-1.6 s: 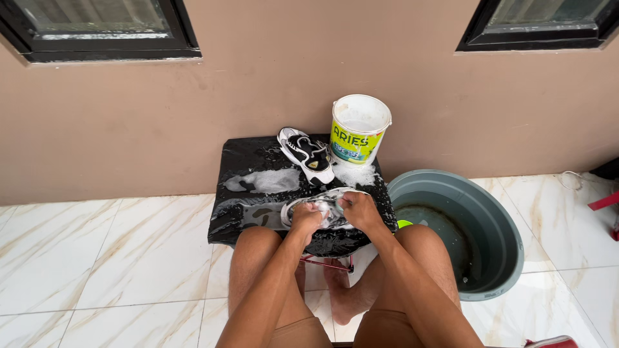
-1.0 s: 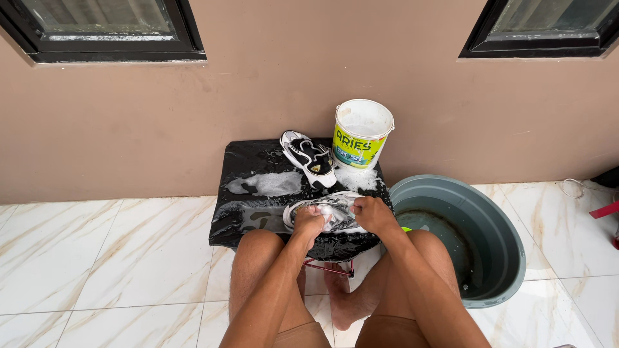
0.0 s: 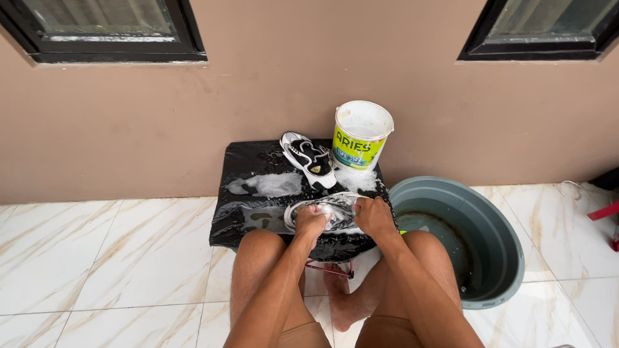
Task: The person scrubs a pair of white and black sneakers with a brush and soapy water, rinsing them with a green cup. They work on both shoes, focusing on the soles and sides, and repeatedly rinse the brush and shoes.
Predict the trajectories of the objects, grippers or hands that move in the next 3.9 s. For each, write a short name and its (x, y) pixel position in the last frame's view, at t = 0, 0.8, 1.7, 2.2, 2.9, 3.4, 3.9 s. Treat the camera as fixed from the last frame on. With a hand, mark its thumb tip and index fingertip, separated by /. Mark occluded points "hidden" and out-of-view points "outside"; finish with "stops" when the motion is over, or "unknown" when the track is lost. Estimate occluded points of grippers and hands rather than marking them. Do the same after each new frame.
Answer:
black and white sneaker: (332, 213) (331, 215) (329, 215) (340, 203) (352, 195) (351, 185) (357, 183)
mint green scrub brush: hidden hidden (346, 213) (361, 205) (363, 207) (378, 194) (386, 194)
left hand: (329, 214)/(327, 213) (331, 213)/(325, 212) (327, 214)/(323, 210) (329, 209)/(325, 204) (332, 207)/(330, 203) stops
right hand: (355, 207)/(357, 210) (352, 209)/(355, 210) (342, 215)/(344, 222) (351, 205)/(354, 209) (354, 200)/(354, 211) (370, 188)/(369, 195) (383, 184)/(383, 189)

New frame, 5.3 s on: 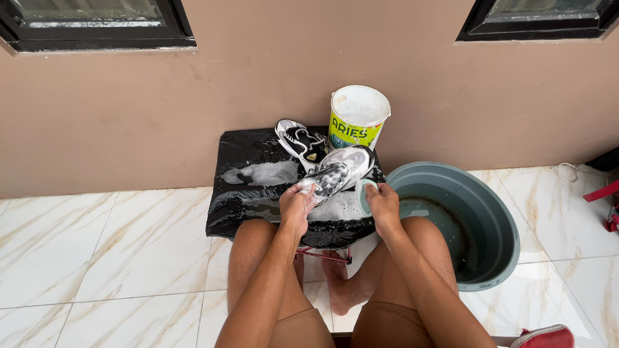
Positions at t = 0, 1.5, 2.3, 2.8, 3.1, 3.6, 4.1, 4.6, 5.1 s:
black and white sneaker: (335, 174) (317, 200) (316, 195) (318, 195) (314, 197) (315, 197) (307, 200) (310, 197) (330, 174)
mint green scrub brush: (366, 195) (366, 182) stops
lime green plastic cup: hidden (389, 231) (389, 231) (390, 236) (427, 223) (402, 219) (414, 186) (377, 176) (372, 136)
left hand: (314, 186)/(311, 183) (304, 181)/(297, 174) (355, 210)/(357, 199) (362, 223)/(364, 211) (355, 226)/(361, 213) (349, 222)/(364, 198) (350, 212)/(354, 182) (358, 214)/(351, 185) (352, 166)/(340, 135)
right hand: (368, 182)/(366, 188) (363, 166)/(385, 162) (436, 246)/(444, 245) (400, 237)/(400, 236) (427, 229)/(424, 205) (413, 221)/(408, 210) (425, 191)/(414, 178) (386, 182)/(378, 174) (382, 138)/(376, 131)

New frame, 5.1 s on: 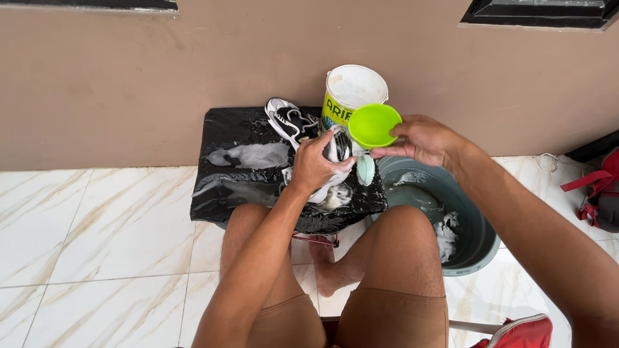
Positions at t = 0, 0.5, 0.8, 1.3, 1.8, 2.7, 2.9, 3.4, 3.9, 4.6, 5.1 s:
black and white sneaker: (330, 166) (323, 169) (325, 170) (323, 168) (320, 167) (321, 178) (311, 186) (314, 191) (303, 190) (309, 187) (307, 186)
lime green plastic cup: (374, 126) (362, 122) (361, 119) (356, 111) (356, 113) (406, 132) (434, 158) (427, 232) (417, 248) (397, 223) (410, 170)
left hand: (353, 158)/(342, 124) (345, 153)/(337, 121) (351, 152)/(336, 126) (345, 161)/(338, 127) (342, 153)/(335, 122) (372, 185)/(367, 144) (359, 201)/(362, 164) (367, 214)/(377, 200) (352, 233)/(375, 206) (369, 209)/(382, 191) (338, 214)/(342, 171)
right hand: (387, 130)/(380, 121) (372, 127)/(366, 119) (371, 123)/(366, 111) (368, 114)/(366, 100) (371, 113)/(370, 94) (413, 130)/(426, 117) (439, 152)/(452, 146) (420, 225)/(431, 217) (410, 250)/(431, 244) (412, 224)/(406, 223) (427, 176)/(422, 175)

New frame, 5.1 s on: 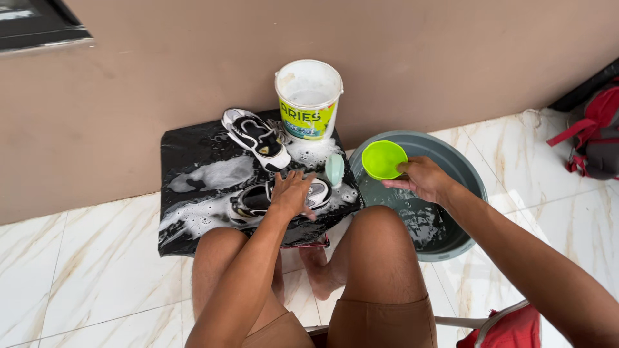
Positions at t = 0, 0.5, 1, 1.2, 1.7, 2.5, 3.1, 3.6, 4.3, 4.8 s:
black and white sneaker: (279, 197) (282, 172) (294, 181) (303, 189) (297, 187) (283, 188) (280, 180) (283, 190) (266, 179) (270, 187)
lime green plastic cup: (384, 160) (338, 134) (314, 120) (312, 121) (307, 122) (298, 111) (307, 121) (306, 120) (297, 125) (296, 128)
left hand: (315, 221)/(313, 174) (308, 173)/(278, 128) (274, 155)/(259, 128) (271, 155)/(268, 133) (270, 157)/(275, 150) (273, 155)/(274, 149) (280, 155)/(270, 140) (268, 152)/(269, 157) (279, 164)/(247, 135) (290, 176)/(271, 151)
right hand: (399, 167)/(395, 165) (351, 133)/(350, 136) (326, 116)/(326, 121) (324, 118)/(324, 121) (318, 117)/(317, 121) (308, 107)/(311, 109) (318, 116)/(318, 119) (317, 115)/(318, 118) (306, 119)/(310, 122) (304, 121)/(309, 121)

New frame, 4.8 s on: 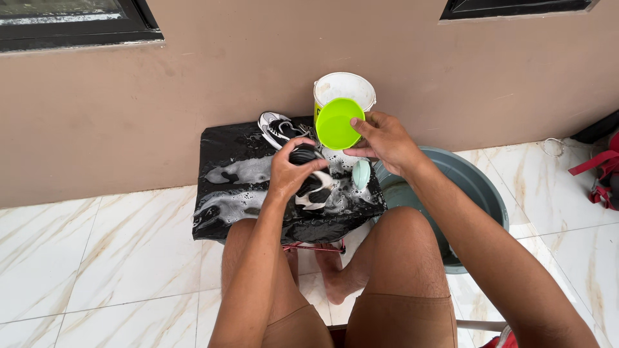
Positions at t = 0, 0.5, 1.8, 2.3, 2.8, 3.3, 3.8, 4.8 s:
black and white sneaker: (310, 177) (316, 178) (304, 190) (294, 194) (292, 192) (306, 186) (294, 193) (296, 193)
lime green plastic cup: (340, 124) (332, 134) (350, 157) (435, 199) (428, 233) (406, 245) (419, 188) (331, 158)
left hand: (330, 168)/(315, 144) (315, 158)/(293, 149) (277, 177)/(259, 173) (355, 180)/(356, 171) (360, 183)/(358, 180) (351, 173)/(350, 168) (334, 175)/(335, 169) (304, 183)/(297, 166)
right hand: (351, 117)/(352, 119) (341, 127)/(345, 126) (347, 174)/(361, 143) (431, 194)/(447, 186) (423, 237)/(437, 226) (413, 248)/(410, 245) (430, 198)/(425, 193) (342, 160)/(346, 151)

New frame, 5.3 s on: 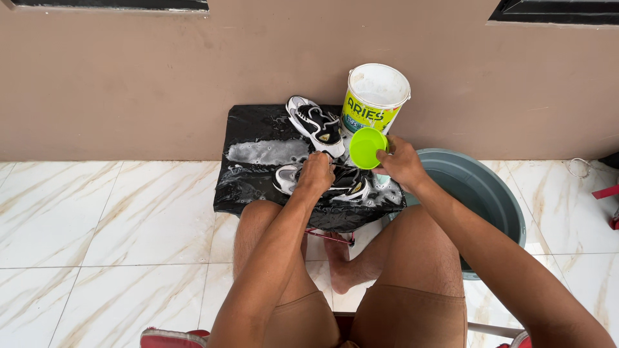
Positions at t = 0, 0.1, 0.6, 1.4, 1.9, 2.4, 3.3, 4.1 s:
black and white sneaker: (322, 182) (322, 182) (324, 184) (335, 177) (350, 170) (336, 180) (325, 188) (325, 187)
lime green plastic cup: (368, 148) (372, 148) (363, 154) (441, 218) (411, 236) (419, 200) (372, 160) (385, 149)
left hand: (331, 168)/(328, 165) (335, 169)/(333, 168) (333, 165)/(332, 165) (363, 168)/(365, 163) (401, 176)/(402, 173) (381, 173)/(384, 168) (342, 189)/(336, 183) (327, 181)/(328, 165)
right hand: (377, 151)/(383, 138) (376, 150)/(386, 134) (363, 172)/(369, 137) (435, 211)/(452, 210) (419, 236)/(423, 239) (426, 208)/(423, 208) (383, 166)/(384, 164) (395, 154)/(400, 146)

